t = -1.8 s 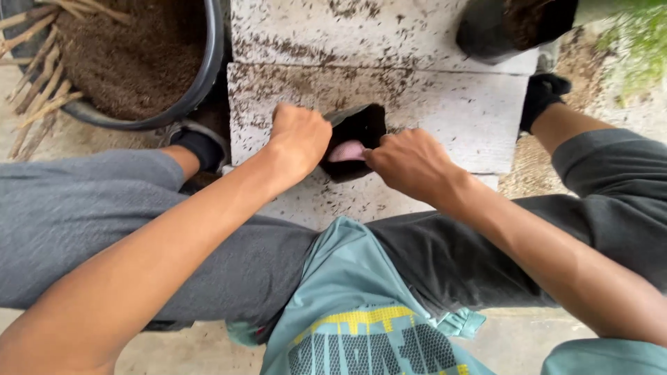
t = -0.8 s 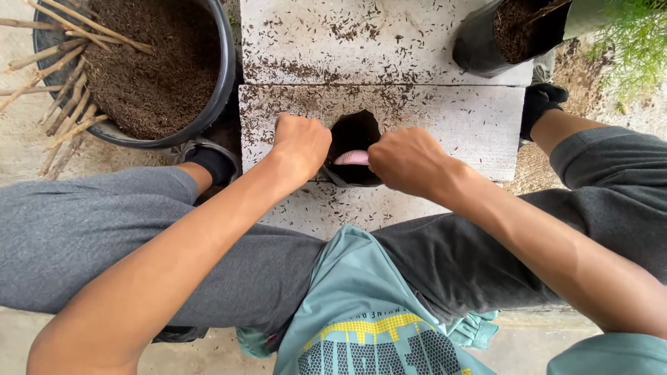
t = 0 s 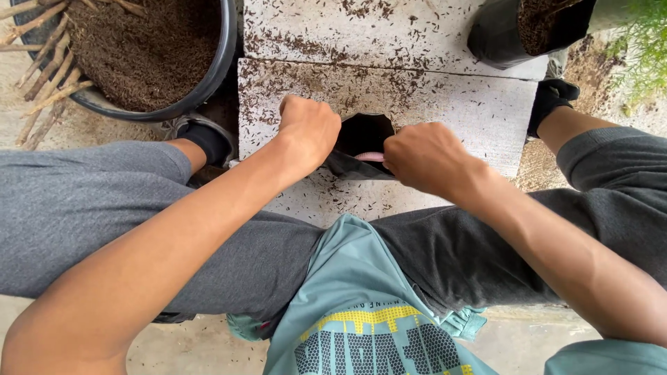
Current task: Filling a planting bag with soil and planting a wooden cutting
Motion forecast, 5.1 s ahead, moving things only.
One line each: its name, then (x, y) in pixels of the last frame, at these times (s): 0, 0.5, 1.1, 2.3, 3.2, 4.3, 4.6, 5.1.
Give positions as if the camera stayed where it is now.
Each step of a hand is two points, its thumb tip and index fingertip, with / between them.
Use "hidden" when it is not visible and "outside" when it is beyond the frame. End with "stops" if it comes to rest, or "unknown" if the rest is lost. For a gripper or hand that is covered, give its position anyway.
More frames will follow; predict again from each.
pink plastic scoop: (377, 157) (371, 148) (402, 120) (201, 62) stops
black planting bag: (362, 147) (359, 143) (359, 150) (345, 143) (371, 110) (368, 107) stops
left hand: (310, 132)/(313, 139) (327, 158)/(310, 139) (312, 145)/(294, 149) (300, 94)/(318, 108) (354, 120)/(328, 140) (277, 65)/(276, 66) (327, 59)/(345, 75) (324, 64)/(331, 84)
right hand: (395, 159)/(408, 169) (385, 154)/(402, 161) (406, 118)/(422, 120) (290, 26)/(311, 47) (402, 132)/(407, 144) (419, 67)/(403, 77) (411, 80)/(400, 101) (437, 71)/(416, 86)

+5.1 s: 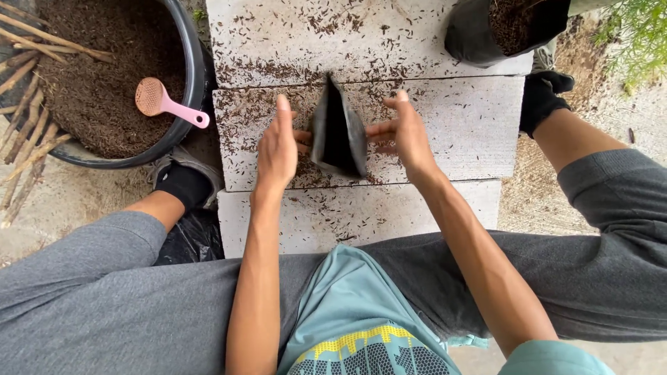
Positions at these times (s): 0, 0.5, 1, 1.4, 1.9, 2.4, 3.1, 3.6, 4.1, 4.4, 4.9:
black planting bag: (339, 130) (340, 133) (339, 140) (329, 130) (326, 128) (331, 129) (336, 134) (335, 141) (335, 141) (335, 142) (356, 140)
left hand: (280, 102)/(299, 112) (281, 104)/(290, 87) (306, 143)/(303, 129) (277, 108)/(267, 105) (248, 106)/(293, 123) (249, 108)/(273, 114) (273, 102)/(301, 103) (260, 103)/(289, 108) (313, 117)/(300, 125) (322, 155)/(308, 160) (313, 166)/(302, 177)
right hand: (401, 91)/(387, 103) (396, 104)/(422, 91) (372, 134)/(378, 140) (392, 92)/(387, 95) (384, 110)/(373, 114) (381, 113)/(376, 111) (390, 118)/(379, 123) (405, 100)/(390, 99) (339, 142)/(364, 131) (356, 153)/(367, 155) (407, 126)/(414, 143)

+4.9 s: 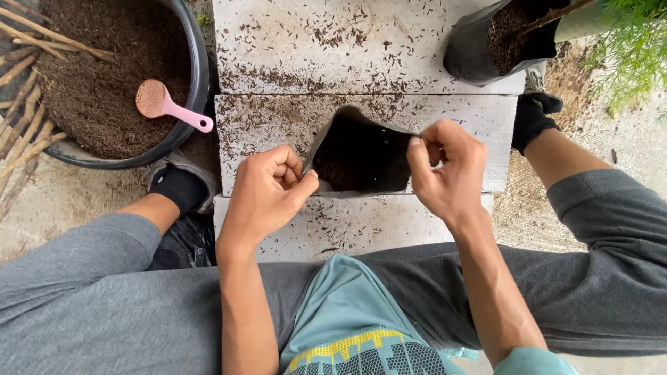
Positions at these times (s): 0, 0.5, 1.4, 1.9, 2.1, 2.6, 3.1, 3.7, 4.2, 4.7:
black planting bag: (360, 153) (340, 153) (357, 152) (348, 151) (348, 151) (343, 152) (342, 151) (335, 157) (332, 145) (333, 147)
left hand: (319, 177)/(307, 187) (315, 155)/(298, 160) (318, 172)/(309, 175) (274, 107)/(285, 122) (266, 117)/(285, 123) (284, 126)/(314, 137) (322, 144)/(315, 168) (312, 164)/(313, 188) (298, 153)/(298, 179) (291, 137)/(290, 144)
right hand: (410, 142)/(416, 158) (348, 167)/(377, 163) (401, 134)/(402, 145) (411, 107)/(402, 117) (401, 116)/(391, 116) (393, 117)/(385, 112) (348, 146)/(372, 154) (385, 154)/(391, 165) (385, 156)/(393, 167) (371, 142)/(371, 137)

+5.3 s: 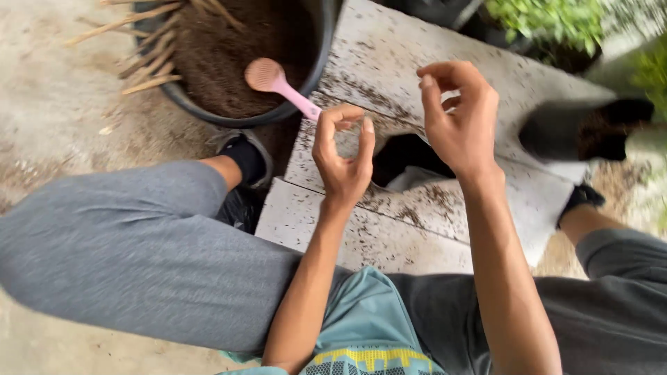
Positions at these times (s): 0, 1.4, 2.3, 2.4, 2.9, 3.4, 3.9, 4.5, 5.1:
pink plastic scoop: (283, 87) (218, 72) (276, 68) (265, 71) (278, 41) (405, 76) (473, 169) (449, 169) (440, 175)
left hand: (365, 122)/(360, 117) (191, 120)/(190, 119) (201, 121)/(189, 125) (200, 121)/(190, 126) (190, 120)/(192, 120) (255, 112)/(221, 104) (369, 177)/(345, 176) (382, 189)/(356, 174) (380, 190)/(359, 177)
right hand: (425, 82)/(416, 84) (228, 65)/(231, 63) (272, 68)/(298, 78) (262, 71)/(288, 83) (270, 34)/(304, 51) (396, 67)/(414, 98) (471, 162)/(484, 186) (449, 168)/(473, 188) (442, 176)/(484, 184)

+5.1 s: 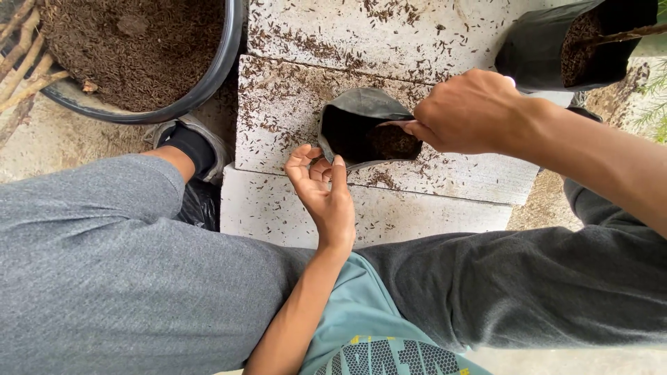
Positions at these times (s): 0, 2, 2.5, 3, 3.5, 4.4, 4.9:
pink plastic scoop: (404, 129) (388, 122) (389, 130) (382, 128) (401, 105) (193, 55) (195, 55)
left hand: (337, 161)/(310, 150) outside outside (355, 147)/(332, 137) (295, 140)/(312, 121) (157, 135)/(130, 135) (129, 118)/(110, 123)
right hand: (408, 129)/(457, 131) (419, 115)/(435, 123) (421, 120)/(439, 126) (408, 143)/(419, 150) (434, 115)/(458, 124) (190, 64)/(221, 59) outside

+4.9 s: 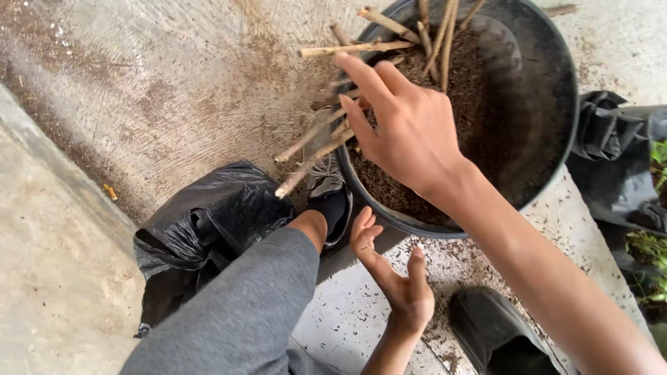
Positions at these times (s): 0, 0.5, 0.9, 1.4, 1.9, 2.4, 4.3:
wooden cutting: (354, 48) (454, 28) outside outside outside outside hidden
left hand: (413, 254)/(386, 234) (418, 252)/(392, 239) (445, 315)/(404, 267) outside outside/(538, 344) outside/(464, 358) (352, 186)/(346, 170)
right hand: (343, 100)/(343, 65) (491, 16)/(505, 14) outside outside outside outside (483, 39)/(479, 49)

